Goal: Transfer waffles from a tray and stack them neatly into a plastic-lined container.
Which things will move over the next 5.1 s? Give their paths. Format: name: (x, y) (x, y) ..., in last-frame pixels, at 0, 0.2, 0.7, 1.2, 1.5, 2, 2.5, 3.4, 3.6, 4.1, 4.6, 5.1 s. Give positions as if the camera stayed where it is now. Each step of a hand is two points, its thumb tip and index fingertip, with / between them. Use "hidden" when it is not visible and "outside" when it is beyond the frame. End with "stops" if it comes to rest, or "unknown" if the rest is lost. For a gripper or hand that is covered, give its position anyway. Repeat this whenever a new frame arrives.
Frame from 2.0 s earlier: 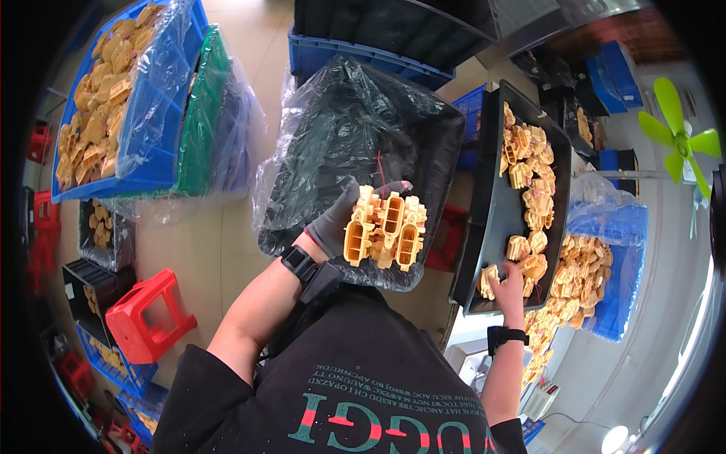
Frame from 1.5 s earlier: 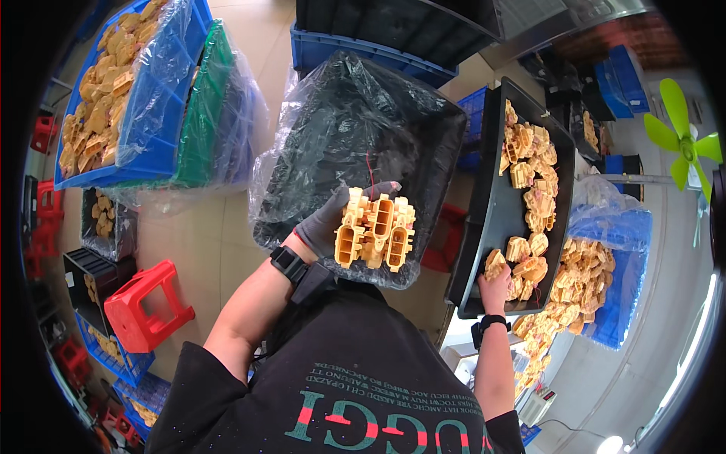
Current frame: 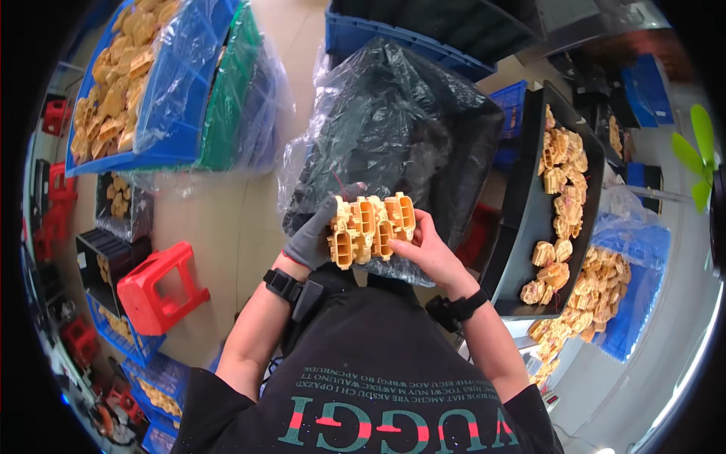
stack of tan waffle-like pieces: (363, 230) (357, 233) (370, 219) (360, 206) (354, 195) (323, 197) stops
tan waffle-like piece: (400, 217) (391, 217) (392, 206) (376, 193) (367, 177) hidden hidden hidden hidden hidden hidden hidden
stack of tan waffle-like pieces: hidden hidden hidden hidden hidden hidden hidden hidden (557, 246) (549, 254) (544, 243) (506, 231)
tan waffle-like piece: hidden hidden hidden hidden hidden hidden hidden hidden (566, 261) (551, 265) (570, 278) (545, 281)
left hand: (333, 196)/(364, 189) (320, 204)/(348, 193) (341, 196)/(356, 202) (345, 186)/(350, 193) (330, 193)/(332, 192) (311, 222)/(310, 212) (337, 227)/(338, 218) (333, 206)/(338, 199) (395, 191)/(397, 181) (544, 253)/(547, 234) (539, 248)/(532, 239) (499, 247)/(501, 222)
right hand: (392, 239)/(403, 212) (380, 248)/(391, 212) (387, 219)/(379, 208) (374, 210)/(367, 201) (366, 196)/(358, 183) (330, 198)/(327, 173) (332, 200)/(333, 172) (348, 174)/(351, 161) (442, 198)/(440, 181) (534, 265)/(549, 264) (556, 294)/(563, 270) (544, 306)/(536, 256)

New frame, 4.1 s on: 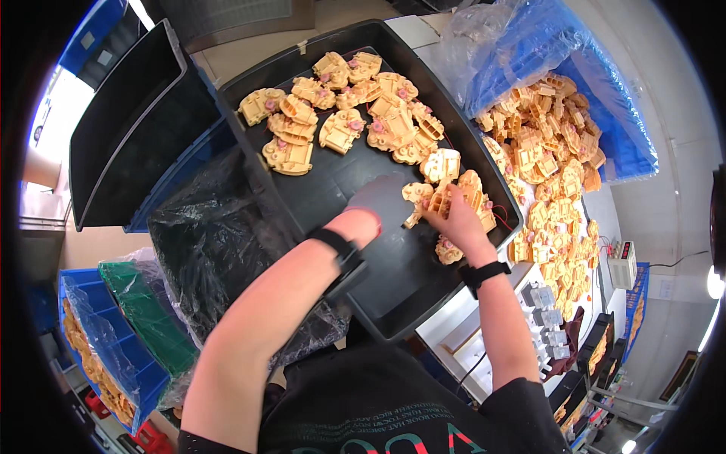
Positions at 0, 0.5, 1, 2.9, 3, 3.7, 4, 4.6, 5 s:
stack of tan waffle-like pieces: (416, 201) (392, 205) (271, 302) (282, 298) (283, 296) (252, 305) (238, 319) (215, 346) (207, 348)
tan waffle-like piece: (441, 201) (448, 217) (303, 347) (279, 302) (280, 299) (246, 308) (230, 326) (204, 352) (193, 357)
tan waffle-like piece: (441, 166) (441, 166) (441, 166) (437, 166) (451, 160) (420, 210) (316, 281) (232, 334) (226, 335)
left hand: (408, 209)/(399, 181) (390, 217)/(383, 210) (277, 322)/(280, 281) (300, 327)/(277, 262) (302, 323)/(276, 258) (273, 324)/(239, 275) (260, 340)/(226, 288) (231, 358)/(200, 322) (230, 358)/(191, 325)
right hand: (428, 215)/(452, 188) (459, 242)/(451, 198) (346, 360)/(324, 288) (412, 182)/(415, 147) (431, 163)/(442, 130) (425, 177)/(402, 195) (290, 261)/(290, 255) (224, 359)/(218, 313) (227, 363)/(206, 317)

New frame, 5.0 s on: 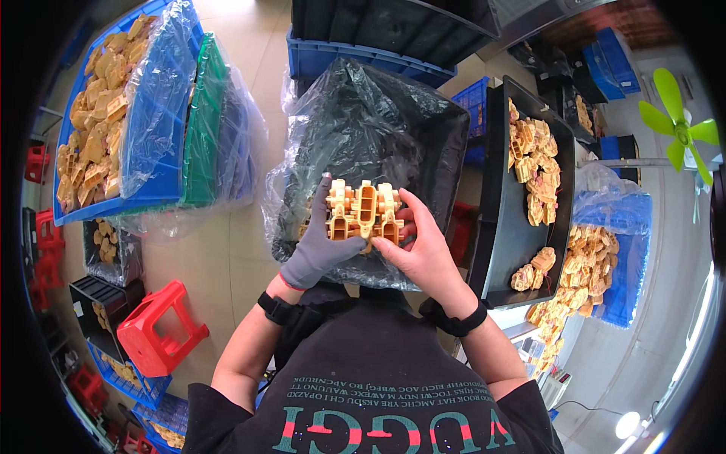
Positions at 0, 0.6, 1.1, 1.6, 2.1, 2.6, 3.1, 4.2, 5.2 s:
stack of tan waffle-like pieces: (361, 213) (378, 213) (379, 220) (396, 230) (362, 229) (365, 214) (358, 202) (379, 238) (332, 171)
tan waffle-like piece: (366, 210) (388, 198) (378, 206) (392, 214) (362, 215) (363, 198) (348, 191) hidden hidden
tan waffle-like piece: (389, 218) (405, 216) (406, 229) (436, 238) (393, 236) (391, 214) (374, 203) hidden hidden
tan waffle-like piece: (523, 278) (523, 278) (523, 278) (511, 280) (505, 232) (433, 184) (402, 197) (398, 233) hidden
left hand: (361, 240)/(328, 177) (353, 196)/(378, 184) (346, 195)/(391, 185) (379, 190)/(413, 191) (333, 202)/(362, 199) (322, 196)/(367, 177) (313, 192)/(347, 171) (379, 232)/(372, 212) (317, 175)/(327, 172)
right hand: (378, 244)/(404, 190) (392, 236)/(417, 188) (442, 246)/(452, 208) (516, 279)/(516, 270) (501, 243)/(505, 216) (416, 207)/(437, 182) (404, 233)/(412, 211) (389, 252)/(391, 212) (328, 161)/(329, 155)

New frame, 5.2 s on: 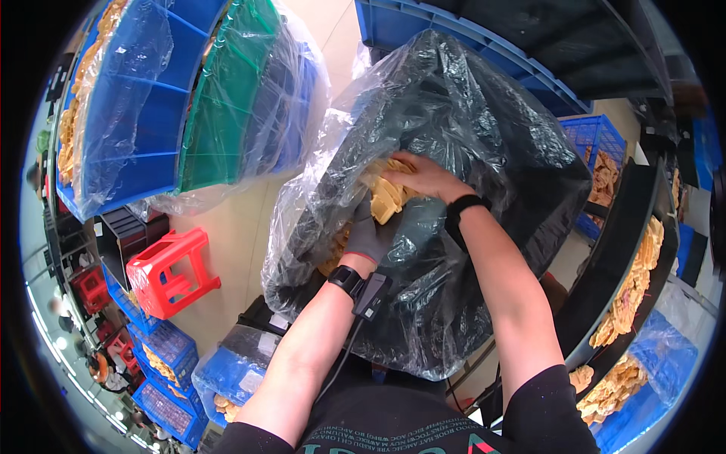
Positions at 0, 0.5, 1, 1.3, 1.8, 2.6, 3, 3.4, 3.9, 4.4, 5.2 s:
stack of tan waffle-like pieces: (389, 187) (389, 186) (376, 187) (366, 189) (373, 200) (381, 190) stops
stack of tan waffle-like pieces: (604, 337) (604, 337) (604, 337) (604, 337) (604, 337) (604, 337) (604, 337) (604, 337) (604, 337) (606, 334) (582, 377)
clear plastic bin liner: (425, 204) (425, 204) (425, 204) (425, 204) (425, 209) (429, 204) (443, 198) (449, 212) (445, 224) stops
left hand: (367, 188)/(383, 184) (399, 205)/(387, 187) (377, 218)/(368, 203) (367, 216)/(358, 205) (323, 186)/(315, 181) (329, 168)/(324, 134) (370, 131)/(365, 95) (375, 128)/(366, 102) (344, 137)/(337, 113) (262, 195)/(260, 170) (598, 332)/(591, 327)
right hand: (385, 176)/(392, 161) (384, 187)/(388, 157) (372, 197)/(386, 150) (360, 192)/(374, 153) (380, 199)/(395, 156) (395, 174)/(409, 143) (416, 109)/(423, 92) (485, 164)/(501, 154) (463, 318)/(460, 291) (594, 343)/(606, 332) (579, 397)/(607, 365)

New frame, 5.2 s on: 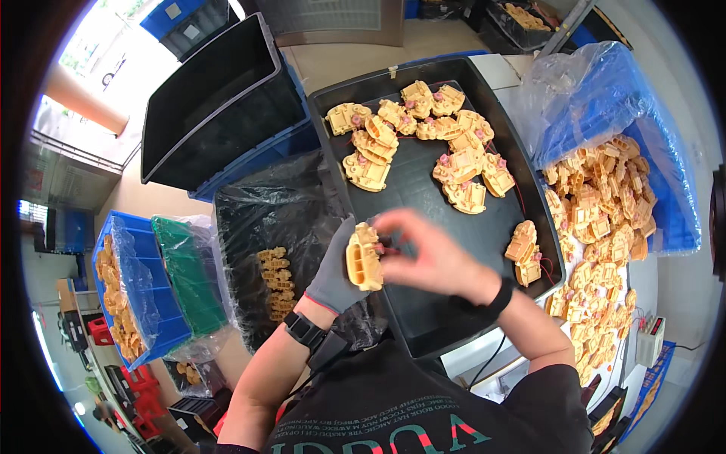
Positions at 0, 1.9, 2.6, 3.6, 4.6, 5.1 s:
stack of tan waffle-like pieces: (364, 257) (315, 314) (306, 306) (290, 308) (272, 316) (250, 321)
tan waffle-like piece: (365, 171) (384, 179) (373, 268) (323, 296) (302, 305) (273, 313)
tan waffle-like piece: hidden (335, 174) (335, 174) (335, 174) (293, 327) (241, 316)
left hand: (346, 223)/(376, 220) (301, 288)/(325, 268) (278, 279)/(311, 260) (273, 286)/(296, 262) (239, 298)/(278, 270) (224, 309)/(253, 281)
right hand: (383, 271)/(382, 229) (392, 195)/(382, 166) (384, 252)/(359, 234) (328, 276)/(329, 260) (360, 307)/(322, 294) (281, 309)/(271, 281)

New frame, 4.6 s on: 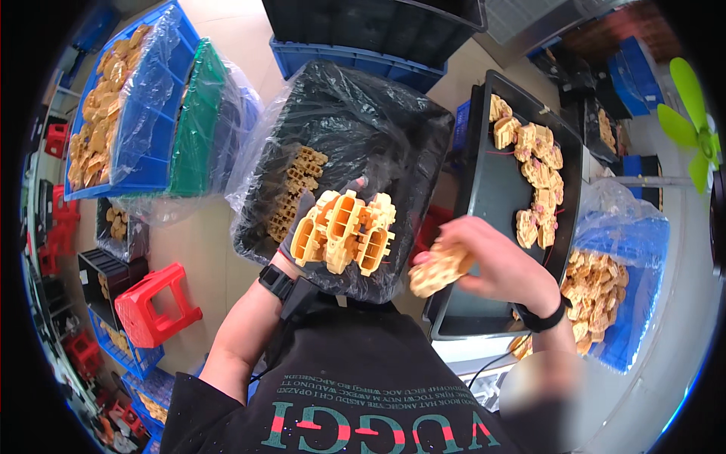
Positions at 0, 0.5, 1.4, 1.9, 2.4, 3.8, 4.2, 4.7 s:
stack of tan waffle-like pieces: (341, 232) (294, 221) (330, 208) (337, 130) (325, 123) (331, 125) stops
tan waffle-like piece: (375, 236) (329, 226) hidden hidden hidden hidden hidden hidden
tan waffle-like piece: (440, 268) (331, 218) (349, 196) (346, 113) (331, 108) hidden hidden hidden
tan waffle-like piece: hidden hidden hidden hidden hidden hidden (520, 136) (526, 161)
left hand: (306, 188)/(364, 184) (264, 188)/(318, 177) (311, 198)/(311, 195) (323, 138)/(325, 139) (319, 138)/(316, 135) (340, 228)/(342, 220) (397, 199)/(404, 184) (496, 141)/(494, 120)
right hand: (465, 272)/(447, 243) (360, 230)/(365, 194) (355, 207)/(350, 208) (351, 129)/(349, 129) (332, 123)/(338, 115) (340, 115)/(343, 118) (520, 126)/(530, 116) (512, 172)/(537, 157)

